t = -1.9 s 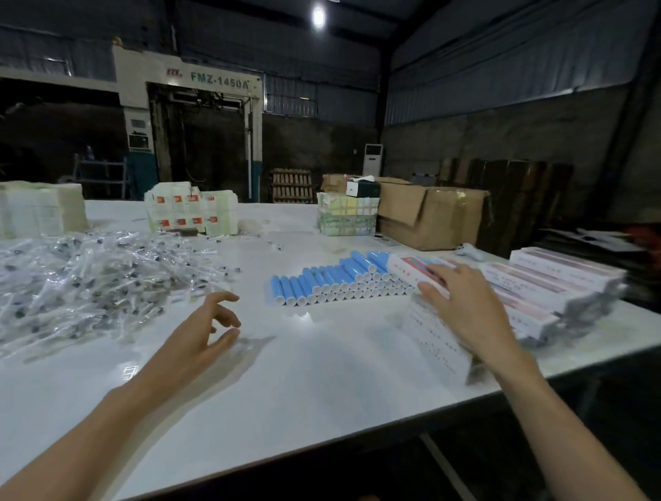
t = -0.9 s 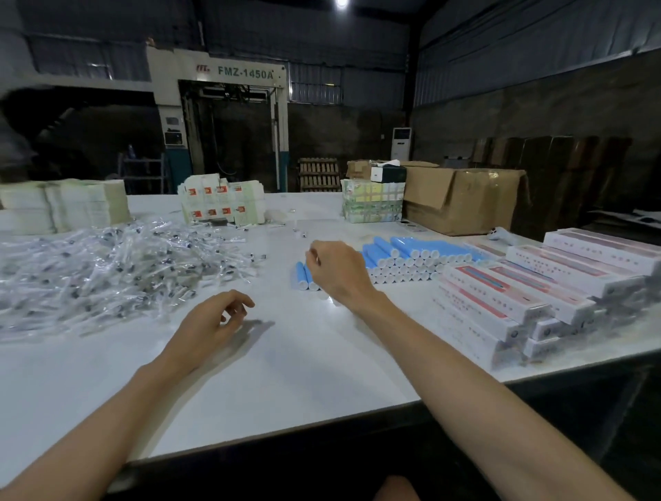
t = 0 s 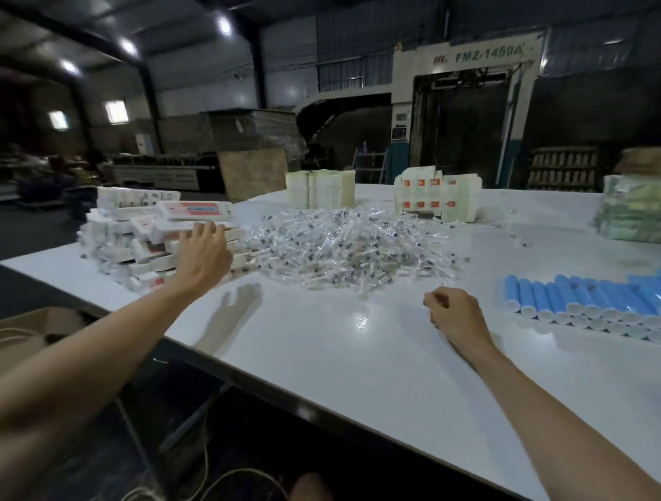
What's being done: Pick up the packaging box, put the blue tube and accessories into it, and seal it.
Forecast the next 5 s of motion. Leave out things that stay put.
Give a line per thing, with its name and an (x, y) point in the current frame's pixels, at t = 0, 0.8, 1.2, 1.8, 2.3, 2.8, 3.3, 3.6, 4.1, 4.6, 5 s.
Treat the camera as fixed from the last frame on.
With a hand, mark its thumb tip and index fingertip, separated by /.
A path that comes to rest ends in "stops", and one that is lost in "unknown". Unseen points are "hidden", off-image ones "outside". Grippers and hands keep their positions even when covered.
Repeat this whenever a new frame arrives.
white and pink packaging box: hidden (182, 218) (319, 243) (410, 265) (402, 275) (409, 280) (415, 282) (421, 284) (419, 286) (360, 263) (360, 261)
blue tube: (512, 292) (512, 292) (512, 292) (512, 292) (512, 292) (499, 302) (492, 255) (469, 190) (447, 218) hidden hidden
left hand: (222, 253)/(215, 235) (207, 239)/(211, 222) (298, 246)/(303, 245) (399, 252)/(419, 268) (410, 268)/(401, 264) (411, 262)/(410, 266) (419, 268)/(417, 267) (425, 271)/(424, 267) (425, 269)/(424, 268) (358, 246)/(363, 251) (357, 245)/(363, 254)
right hand: (430, 297)/(434, 314) (426, 299)/(428, 314) (425, 300)/(427, 316) (459, 289)/(457, 306) (509, 301)/(501, 297) (508, 309)/(514, 298) (487, 252)/(500, 244) (461, 189)/(513, 142) (435, 224)/(452, 186) (438, 278)/(430, 267) (433, 278)/(407, 254)

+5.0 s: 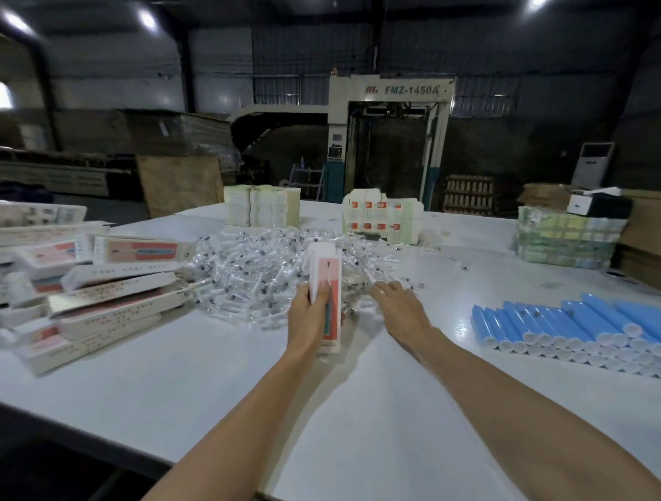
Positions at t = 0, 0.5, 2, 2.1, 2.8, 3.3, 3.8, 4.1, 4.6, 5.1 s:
white and pink packaging box: (326, 296) (343, 297) (393, 325) (396, 325) (428, 333) (417, 347) (423, 352) (425, 357) stops
plastic-wrapped white brush head: hidden (386, 286) (417, 261) hidden hidden hidden hidden hidden hidden hidden
left hand: (324, 279)/(328, 287) (344, 280)/(339, 282) (401, 311)/(399, 304) (405, 311)/(403, 305) (436, 291)/(425, 259) (423, 300)/(420, 285) (434, 305)/(431, 288) (436, 306)/(434, 288) (445, 309)/(434, 289) (443, 307)/(428, 278)
right hand: (398, 309)/(371, 284) (393, 291)/(386, 283) (415, 283)/(418, 256) (416, 291)/(431, 260) (443, 289)/(443, 267) (435, 300)/(429, 303) (460, 284)/(445, 288) (456, 290)/(447, 286) (459, 279)/(448, 288) (450, 294)/(448, 293)

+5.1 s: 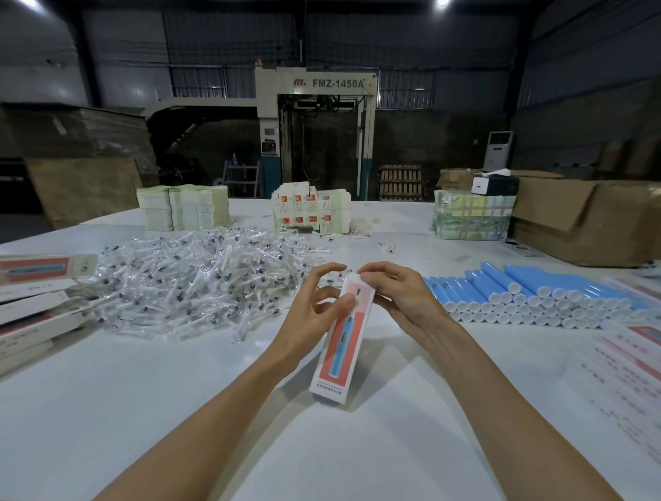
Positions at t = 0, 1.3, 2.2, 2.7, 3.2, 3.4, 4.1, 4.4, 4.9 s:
white and pink packaging box: (343, 339) (347, 340) (354, 351) (359, 321) (532, 375) (601, 417) (595, 405) stops
left hand: (352, 290)/(339, 264) (345, 290)/(340, 273) (341, 287)/(341, 287) (344, 296)/(342, 300) (344, 312)/(352, 307) (343, 316)/(354, 312) (304, 328)/(307, 321) (153, 317)/(150, 299) (21, 262)/(10, 232)
right hand: (361, 276)/(359, 275) (354, 277)/(349, 277) (352, 283)/(348, 288) (336, 330)/(358, 283) (534, 378)/(533, 349) (569, 399)/(564, 380) (355, 298)/(346, 312) (348, 305)/(340, 317) (342, 305)/(334, 320)

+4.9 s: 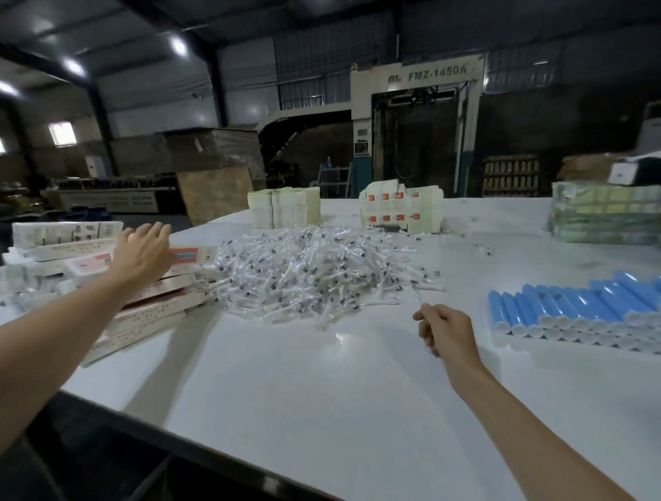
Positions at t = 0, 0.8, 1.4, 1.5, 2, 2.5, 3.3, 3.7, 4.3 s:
white and pink packaging box: (184, 257) (256, 234) (409, 319) (408, 331) (377, 310) (379, 311) (403, 311) (407, 315) (402, 317)
blue tube: hidden hidden hidden hidden hidden (534, 305) (507, 263) (444, 210) (428, 233)
left hand: (169, 250)/(164, 227) (236, 243)/(241, 233) (405, 291)/(435, 325) (415, 285)/(439, 317) (387, 282)/(398, 298) (380, 286)/(400, 296) (407, 296)/(408, 289) (416, 299)/(415, 286) (414, 297)/(415, 283)
right hand: (424, 308)/(414, 322) (421, 309)/(412, 323) (432, 278)/(414, 292) (424, 284)/(412, 296) (509, 294)/(518, 291) (536, 314)/(537, 301) (510, 262)/(503, 271) (442, 206)/(456, 198) (417, 236)/(422, 236)

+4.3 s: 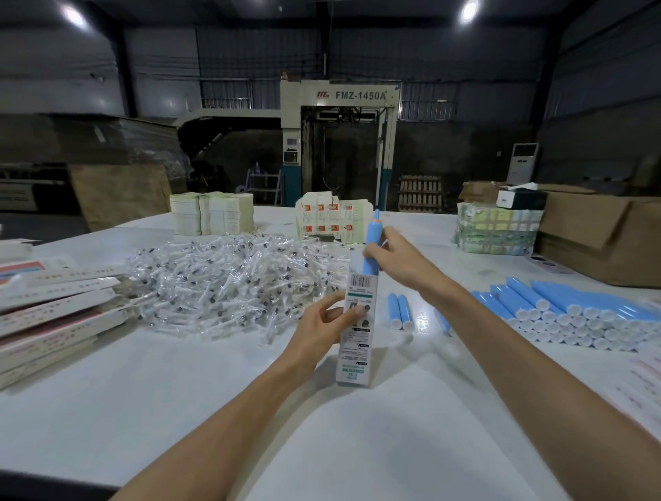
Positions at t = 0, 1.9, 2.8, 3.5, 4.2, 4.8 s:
white and pink packaging box: (357, 324) (296, 297) (309, 302) (348, 317) (347, 318) (363, 331)
plastic-wrapped white brush head: hidden hidden (360, 282) (364, 245) hidden hidden
left hand: (363, 305)/(362, 292) (291, 277)/(297, 273) (305, 283)/(311, 279) (354, 307)/(347, 297) (352, 304)/(347, 290) (370, 304)/(359, 264)
right hand: (363, 248)/(367, 248) (292, 333)/(286, 311) (375, 269)/(370, 271) (354, 235)/(364, 231) (351, 292)/(360, 267) (370, 289)/(369, 270)

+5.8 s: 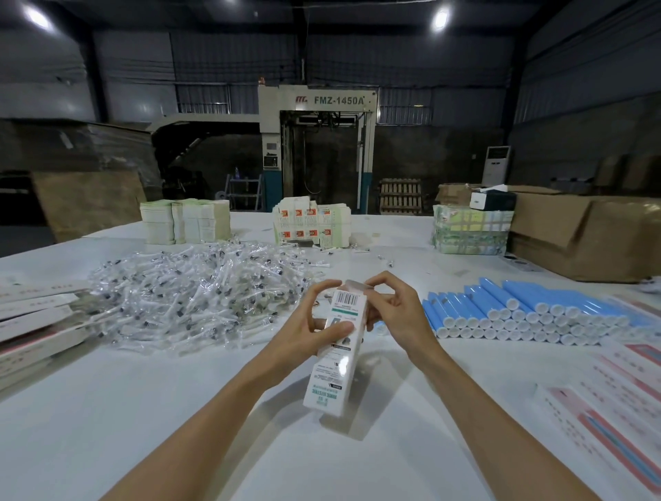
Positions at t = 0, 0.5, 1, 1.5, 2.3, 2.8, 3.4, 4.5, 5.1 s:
white and pink packaging box: (337, 350) (339, 358) (335, 360) (332, 358) (339, 350) (325, 321) (596, 324) outside outside
left hand: (350, 323)/(341, 284) (354, 333)/(343, 295) (353, 337)/(337, 291) (347, 331)/(333, 289) (349, 321)/(332, 289) (321, 299)/(300, 275) (338, 338)/(346, 316) (338, 344)/(352, 344) (332, 348)/(342, 342)
right hand: (363, 290)/(365, 293) (363, 285)/(362, 297) (353, 297)/(353, 300) (344, 305)/(342, 300) (353, 296)/(348, 287) (334, 303)/(318, 303) (620, 338)/(633, 319) outside (340, 311)/(337, 334)

